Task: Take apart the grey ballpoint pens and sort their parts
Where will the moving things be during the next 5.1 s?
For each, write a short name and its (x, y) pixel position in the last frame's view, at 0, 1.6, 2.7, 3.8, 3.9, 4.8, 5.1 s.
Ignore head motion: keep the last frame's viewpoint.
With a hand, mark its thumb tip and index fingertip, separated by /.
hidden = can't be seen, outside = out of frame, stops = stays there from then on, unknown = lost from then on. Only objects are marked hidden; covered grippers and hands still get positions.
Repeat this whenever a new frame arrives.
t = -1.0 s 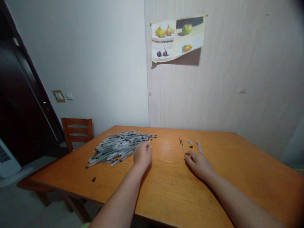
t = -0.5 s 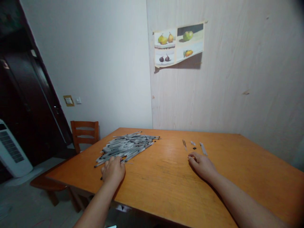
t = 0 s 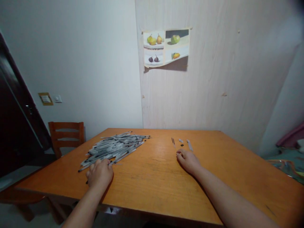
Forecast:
grey ballpoint pen (barrel): hidden (165, 145) (176, 151) (173, 154) (172, 153) (171, 152) (174, 151)
translucent pen tip cone: hidden hidden hidden (166, 145) (166, 144) (153, 145) (161, 153)
left hand: (109, 164)/(109, 164) (171, 155)/(177, 152) (178, 153)/(178, 156) (164, 142)/(166, 143) (164, 142)/(166, 143) (152, 138)/(153, 140) (161, 147)/(160, 149)
right hand: (179, 154)/(177, 155) (174, 154)/(178, 161) (179, 145)/(178, 152) (172, 150)/(177, 163) (173, 150)/(174, 161) (172, 152)/(172, 164) (174, 151)/(174, 160)

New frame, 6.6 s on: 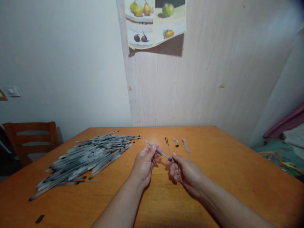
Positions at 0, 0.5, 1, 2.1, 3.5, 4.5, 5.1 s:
grey ballpoint pen (barrel): (159, 151) (158, 151) (157, 149) (157, 151) (156, 151) (145, 149) (145, 147)
left hand: (157, 147)/(158, 149) (156, 146)/(156, 149) (164, 152)/(162, 148) (163, 151)/(161, 156) (163, 151)/(160, 155) (151, 146)/(151, 152) (151, 145)/(150, 151)
right hand: (173, 154)/(168, 164) (171, 157)/(167, 167) (170, 157)/(170, 168) (165, 162)/(169, 166) (167, 158)/(166, 167) (177, 155)/(178, 159) (179, 149)/(181, 151)

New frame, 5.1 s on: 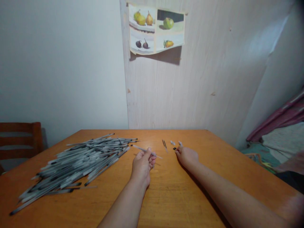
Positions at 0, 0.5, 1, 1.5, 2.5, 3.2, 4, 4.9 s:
grey ballpoint pen (barrel): (145, 150) (147, 151) (147, 150) (136, 148) (139, 148) (140, 149) (142, 149) (154, 152)
thin pen ink refill: (158, 156) (160, 158) (160, 160) (169, 153) (164, 144) stops
left hand: (151, 147)/(150, 153) (153, 148)/(152, 155) (153, 148)/(152, 154) (143, 143)/(142, 150) (147, 145)/(147, 152) (147, 146)/(146, 152) (151, 148)/(150, 154) (160, 153)/(158, 159)
right hand: (177, 151)/(178, 154) (173, 156)/(172, 160) (166, 164)/(166, 168) (179, 163)/(180, 169) (165, 150)/(166, 151) (158, 157)/(160, 160) (167, 150)/(167, 152) (169, 140)/(170, 142)

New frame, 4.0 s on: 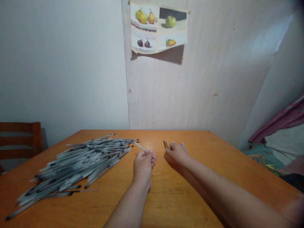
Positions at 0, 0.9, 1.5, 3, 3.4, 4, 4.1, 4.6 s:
grey ballpoint pen (barrel): (144, 150) (156, 153) (170, 150) (188, 150) stops
left hand: (153, 149)/(152, 155) (163, 155)/(160, 161) (170, 163)/(167, 164) (165, 159)/(165, 165) (162, 156)/(161, 162) (146, 155)/(147, 157) (143, 155)/(143, 157) (101, 172)/(103, 170)
right hand: (169, 152)/(169, 154) (171, 141)/(172, 143) (170, 153)/(172, 158) (192, 149)/(193, 153) (195, 148)/(198, 154) (187, 156)/(186, 160) stops

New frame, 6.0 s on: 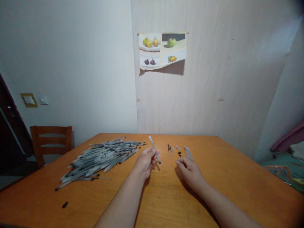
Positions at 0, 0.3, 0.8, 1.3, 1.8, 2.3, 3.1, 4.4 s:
grey ballpoint pen (barrel): (155, 150) (164, 152) (164, 157) (162, 155) (162, 156) (164, 156) (178, 163) (178, 165)
translucent pen tip cone: (150, 137) (157, 140) (158, 143) (155, 142) (153, 145) (155, 143) (185, 158) (184, 157)
left hand: (157, 149)/(156, 153) (165, 151)/(165, 154) (163, 151)/(164, 152) (162, 150)/(162, 151) (163, 151)/(161, 156) (167, 154)/(167, 155) (176, 166)/(178, 170) (179, 166)/(177, 173)
right hand: (177, 162)/(179, 168) (174, 162)/(172, 173) (171, 166)/(169, 175) (172, 166)/(169, 174) (171, 166)/(173, 174) (172, 165)/(175, 174) (185, 154)/(183, 161) (183, 153)/(182, 161)

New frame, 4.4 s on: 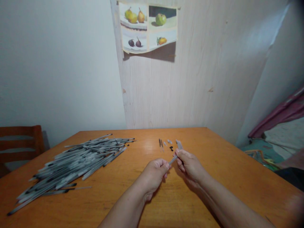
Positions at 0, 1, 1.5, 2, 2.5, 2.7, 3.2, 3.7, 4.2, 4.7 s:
translucent pen tip cone: (165, 143) (165, 143) (165, 143) (165, 143) (165, 143) (164, 143) hidden hidden hidden (163, 137)
grey ballpoint pen (barrel): (170, 163) (150, 152) stops
translucent pen tip cone: (177, 154) (177, 144) hidden hidden hidden hidden hidden hidden hidden (166, 137)
left hand: (171, 164)/(170, 172) (150, 152)/(151, 159) stops
right hand: (176, 150)/(174, 158) (178, 146)/(180, 148) (174, 137)/(174, 138) (172, 139)/(172, 139) (170, 138)/(172, 139) (164, 142)/(169, 140) (167, 143)/(169, 141) (167, 139)/(167, 139) (168, 136)/(169, 135) (187, 142)/(186, 145)

